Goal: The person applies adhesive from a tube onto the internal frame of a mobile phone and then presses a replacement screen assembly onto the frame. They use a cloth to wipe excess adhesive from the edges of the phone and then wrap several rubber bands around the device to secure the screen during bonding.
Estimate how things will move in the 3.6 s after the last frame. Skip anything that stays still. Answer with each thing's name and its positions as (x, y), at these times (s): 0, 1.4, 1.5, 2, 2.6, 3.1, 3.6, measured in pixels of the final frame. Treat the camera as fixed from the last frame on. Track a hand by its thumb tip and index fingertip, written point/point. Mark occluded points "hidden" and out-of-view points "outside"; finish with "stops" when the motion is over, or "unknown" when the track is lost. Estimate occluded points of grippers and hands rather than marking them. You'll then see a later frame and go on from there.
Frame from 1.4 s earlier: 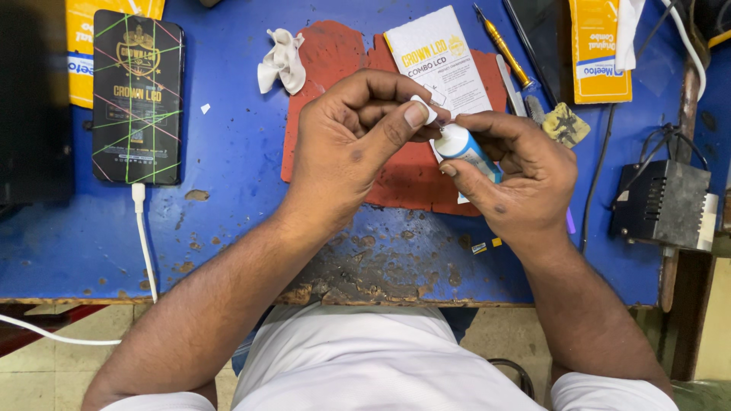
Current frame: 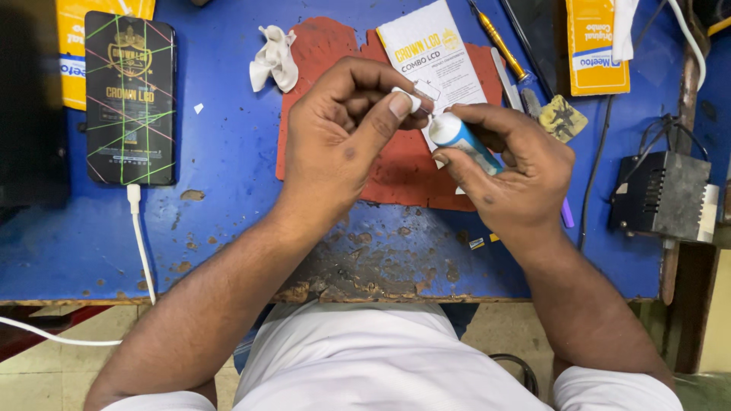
blue and white glue tube: (468, 146) (459, 142) (460, 143) (465, 143) (454, 151) (447, 183) (490, 137)
small white tube cap: (407, 99) (404, 104) (403, 102) (410, 103) (414, 117) (411, 120) (467, 71)
left hand: (401, 99)/(406, 85) (399, 104)/(402, 89) (398, 103)/(401, 88) (404, 105)/(407, 89) (415, 120)/(414, 107) (416, 124)/(417, 117) (397, 112)/(404, 106)
right hand: (440, 145)/(464, 113) (437, 142)/(454, 113) (440, 142)/(457, 114) (438, 147)/(458, 114) (428, 151)/(453, 119) (434, 165)/(438, 127) (475, 110)/(492, 85)

